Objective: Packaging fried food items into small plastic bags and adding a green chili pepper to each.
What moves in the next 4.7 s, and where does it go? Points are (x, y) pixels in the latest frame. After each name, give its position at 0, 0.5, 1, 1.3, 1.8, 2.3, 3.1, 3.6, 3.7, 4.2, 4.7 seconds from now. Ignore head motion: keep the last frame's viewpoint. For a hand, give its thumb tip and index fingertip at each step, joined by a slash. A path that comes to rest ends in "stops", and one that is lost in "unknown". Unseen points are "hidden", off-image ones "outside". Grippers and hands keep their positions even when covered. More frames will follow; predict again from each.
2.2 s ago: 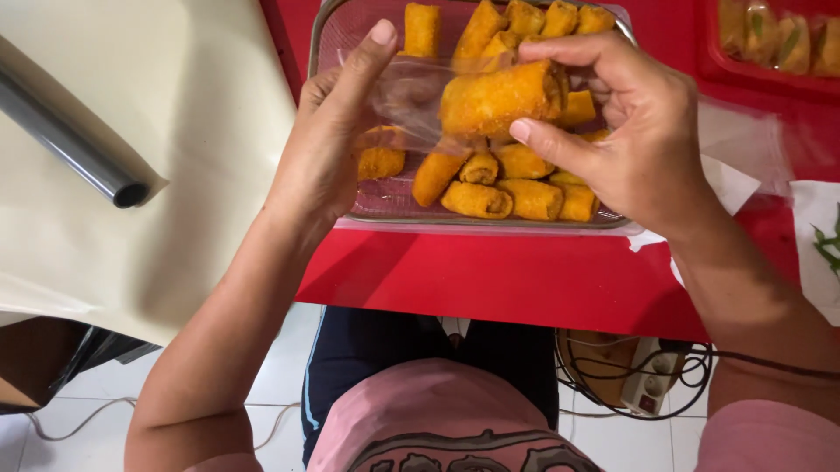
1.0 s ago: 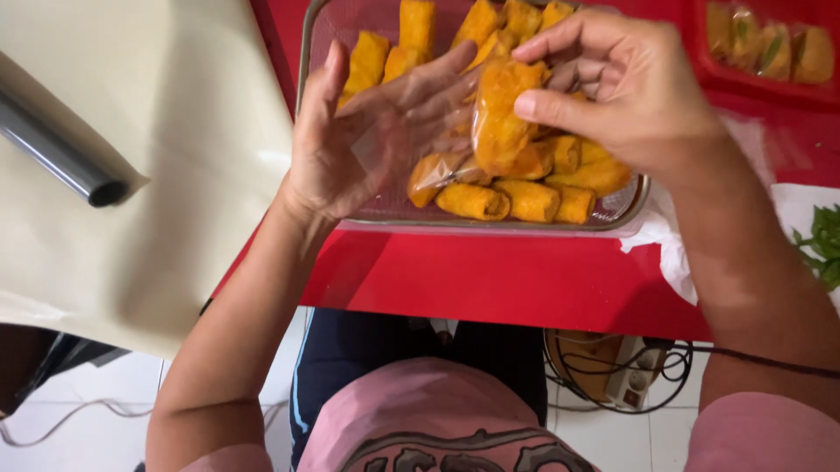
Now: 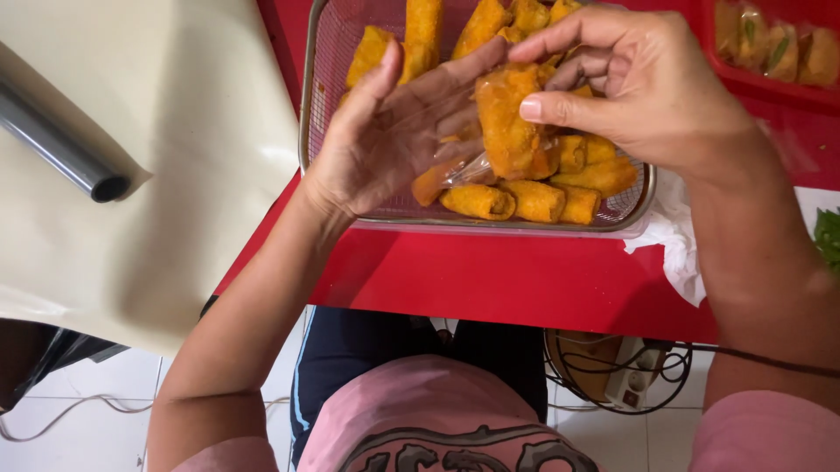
breaded fried roll: (514, 121) (501, 136) (489, 118) (484, 117) (495, 121) (489, 128) (483, 133) (468, 148) (468, 139) (501, 124) (491, 144)
small clear plastic bag: (479, 125) (464, 134) (462, 119) (484, 109) (495, 110) (492, 106) (501, 113) (502, 125) (503, 120) (503, 88) (512, 105)
left hand: (387, 53)/(504, 52) (396, 51)/(504, 87) (408, 80)/(479, 54) (454, 115)/(477, 72) (479, 104)/(483, 82) (468, 102)/(472, 85) (466, 62)/(508, 38) (494, 74)/(518, 78) (486, 57)/(512, 62) (498, 128)/(508, 93) (472, 66)/(523, 59)
right hand: (536, 117)/(519, 58) (511, 130)/(508, 61) (518, 133)/(533, 106) (569, 80)/(583, 80) (564, 68)/(538, 43) (511, 83)/(523, 25) (523, 188)/(506, 110) (555, 121)/(547, 95) (555, 144)/(545, 99) (555, 113)/(563, 87) (554, 187)/(523, 118)

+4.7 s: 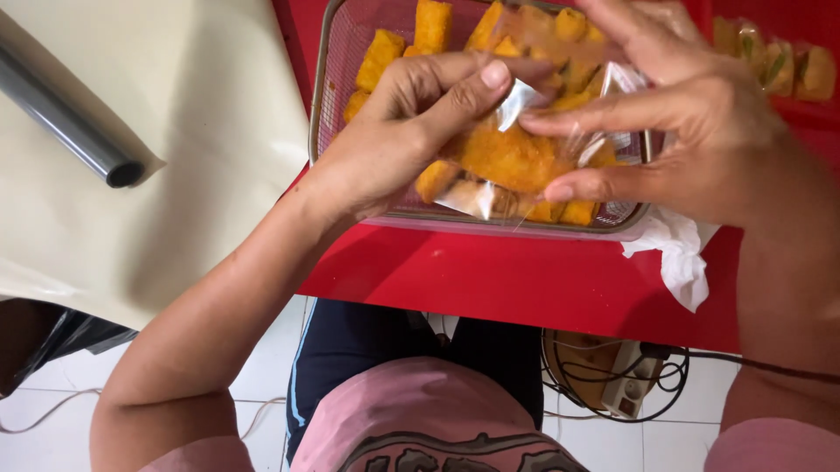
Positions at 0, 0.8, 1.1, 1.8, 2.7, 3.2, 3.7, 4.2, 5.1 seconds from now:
breaded fried roll: (509, 155) (479, 152) (499, 122) (476, 136) (440, 134) (438, 149) (431, 152) (430, 151) (402, 141)
small clear plastic bag: (532, 118) (531, 109) (526, 84) (531, 110) (486, 127) (482, 130) (469, 130) (464, 131) (443, 131)
crumpled white tissue: (676, 254) (676, 254) (676, 254) (676, 254) (676, 254) (664, 210) (656, 216) (669, 213) (654, 247)
left hand: (500, 79)/(545, 75) (523, 66)/(555, 62) (333, 34)/(454, 34) (464, 108)/(490, 94) (448, 125)/(458, 109) (440, 142)/(457, 123) (430, 143)/(442, 120) (424, 141)/(433, 116) (391, 122)/(414, 104)
right hand: (566, 200)/(540, 132) (537, 184)/(531, 149) (574, 109)/(562, 98) (557, 207)/(537, 186) (672, 163)/(675, 109) (631, 258)/(634, 225) (650, 228)/(652, 232) (636, 255)/(627, 245) (783, 283)/(783, 278)

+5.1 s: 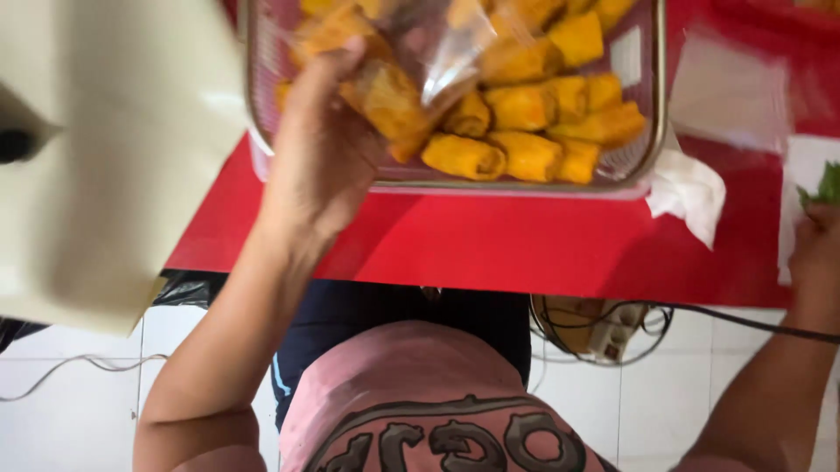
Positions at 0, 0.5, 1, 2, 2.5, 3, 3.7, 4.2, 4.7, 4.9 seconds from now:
breaded fried roll: (367, 76) (379, 84) (426, 103) (457, 127) (440, 119) (427, 109) (523, 157) (493, 167) (506, 168) (515, 168)
small clear plastic bag: (420, 59) (429, 56) (497, 83) (512, 111) (513, 84) (503, 47) (542, 85) (521, 111) (532, 119) (545, 112)
green chili pepper: hidden hidden hidden (492, 138) (469, 136) (451, 132) (520, 152) (499, 162) (511, 163) (522, 162)
crumpled white tissue: (685, 190) (685, 190) (685, 190) (685, 190) (685, 190) (685, 190) (685, 190) (685, 190) (694, 161) (695, 215)
thin adhesive backing strip: hidden hidden hidden hidden (652, 4) outside outside (547, 28) (557, 37) (575, 29)
left hand: (349, 50)/(381, 21) (353, 53)/(396, 54) (439, 129)/(467, 48) (482, 168)/(494, 83) (472, 143)/(487, 52) (434, 88)/(446, 40) (458, 49)/(487, 37) (467, 66)/(471, 68) (485, 71)/(493, 62) (501, 72)/(514, 34)
right hand: (805, 218)/(806, 213) (804, 217)/(807, 210) (814, 123)/(805, 104) (553, 171)/(531, 140) (685, 47)/outside (548, 138)/(547, 157) (634, 78)/(577, 82) (660, 205)/(667, 150) (667, 188)/(675, 184) (706, 145)/(718, 145)

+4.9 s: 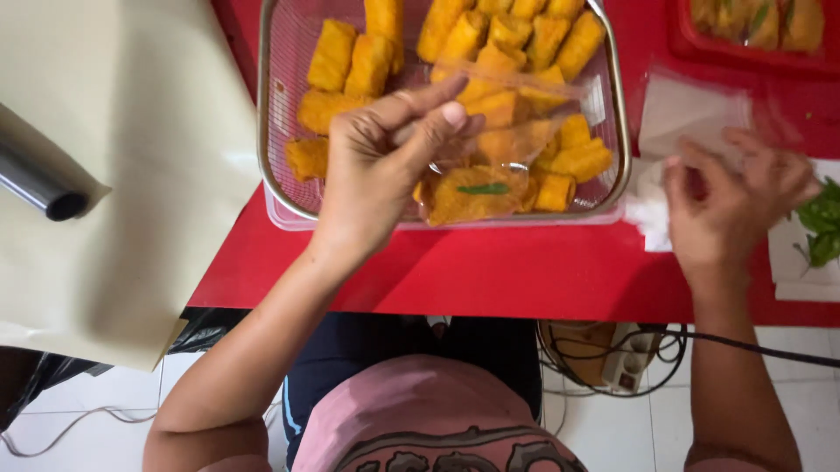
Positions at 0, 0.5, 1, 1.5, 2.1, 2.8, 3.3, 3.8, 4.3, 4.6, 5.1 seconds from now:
breaded fried roll: (478, 194) (472, 192) (476, 194) (470, 193) (455, 179) (478, 171) (485, 190) (480, 178) (500, 197) (489, 197) (485, 207)
small clear plastic bag: (496, 144) (481, 167) (483, 173) (480, 169) (475, 132) (491, 115) (506, 124) (499, 125) (522, 140) (506, 145) (504, 160)
green chili pepper: (483, 189) (486, 194) (487, 198) (477, 196) (471, 172) (480, 160) (486, 181) (484, 167) (505, 192) (494, 194) (490, 202)
thin adhesive backing strip: (509, 76) (494, 83) (492, 83) (491, 76) (565, 21) hidden hidden hidden hidden hidden hidden
left hand: (452, 116)/(462, 84) (478, 124)/(486, 78) (478, 119)/(488, 91) (472, 121)/(487, 88) (448, 96)/(461, 61) (415, 61)/(439, 20) (429, 78)/(453, 35) (428, 75)/(448, 39) (460, 94)/(484, 55) (450, 111)/(453, 47) (450, 159)/(466, 160)
right hand: (671, 153)/(682, 151) (490, 71)/(490, 58) (481, 52)/(500, 60) (495, 48)/(501, 54) outside (716, 87)/(733, 75) (625, 135)/(588, 126) (692, 96)/(701, 63) (590, 186)/(516, 144) (549, 180)/(522, 155) (547, 193)/(516, 160)

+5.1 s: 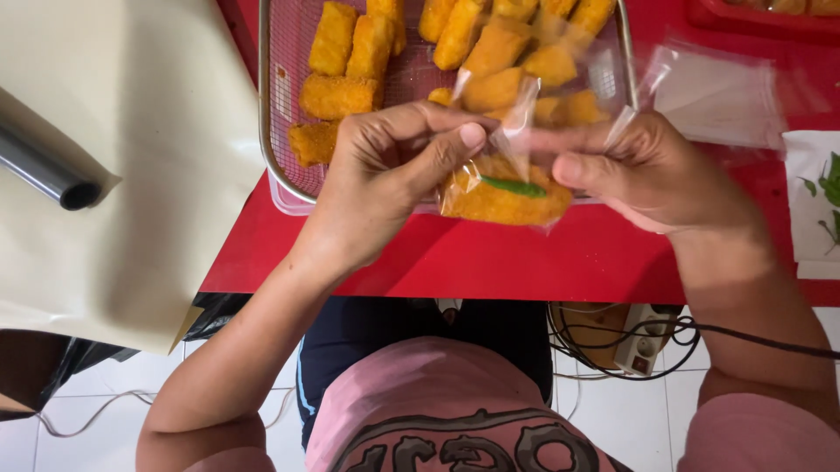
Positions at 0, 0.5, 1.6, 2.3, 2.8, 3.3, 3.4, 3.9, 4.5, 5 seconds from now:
breaded fried roll: (507, 191) (495, 192) (485, 185) (484, 184) (488, 184) (493, 185) (493, 182) (500, 184) (495, 205) (494, 196)
small clear plastic bag: (528, 142) (512, 143) (485, 173) (490, 183) (499, 190) (501, 194) (502, 191) (500, 183) (502, 214) (499, 197)
green chili pepper: (512, 186) (498, 184) (496, 171) (485, 169) (492, 167) (495, 173) (496, 171) (527, 179) (513, 195) (509, 171)
left hand: (474, 140)/(489, 141) (443, 140)/(458, 118) (417, 138)/(427, 110) (433, 162)/(445, 134) (430, 162)/(444, 131) (443, 191)/(452, 132) (439, 185)/(453, 129) (417, 184)/(438, 101) (440, 206)/(455, 153) (430, 181)/(441, 147)
right hand: (570, 178)/(539, 143) (567, 186)/(537, 129) (558, 172)/(547, 156) (555, 200)/(530, 181) (570, 204)/(535, 192) (580, 207)/(537, 202) (580, 205)/(543, 203) (569, 193)/(545, 171) (570, 248)/(542, 232) (533, 267)/(512, 197)

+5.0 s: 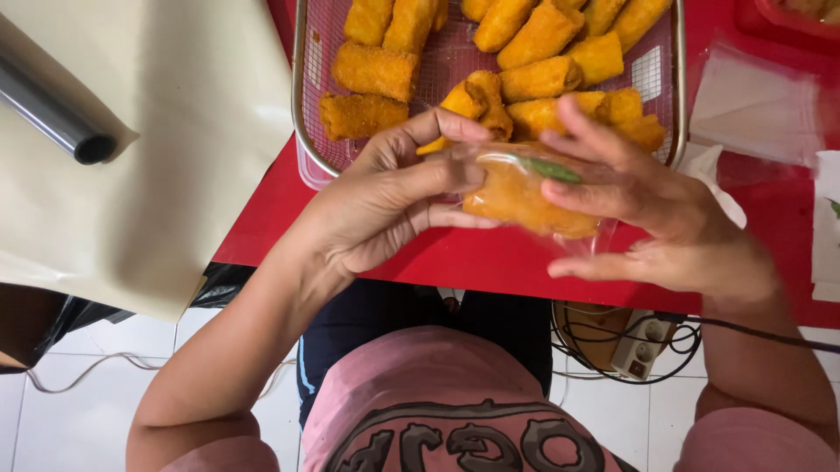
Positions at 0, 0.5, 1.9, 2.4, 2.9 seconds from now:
breaded fried roll: (529, 194) (551, 194) (539, 206) (535, 194) (533, 188)
left hand: (468, 172)/(482, 138) (471, 156)/(513, 149) (507, 195)/(518, 178) (500, 177)/(509, 158) (515, 204)/(520, 137)
right hand: (555, 270)/(548, 196) (568, 235)/(570, 153) (549, 259)/(538, 183) (587, 225)/(592, 130) (583, 215)/(596, 179)

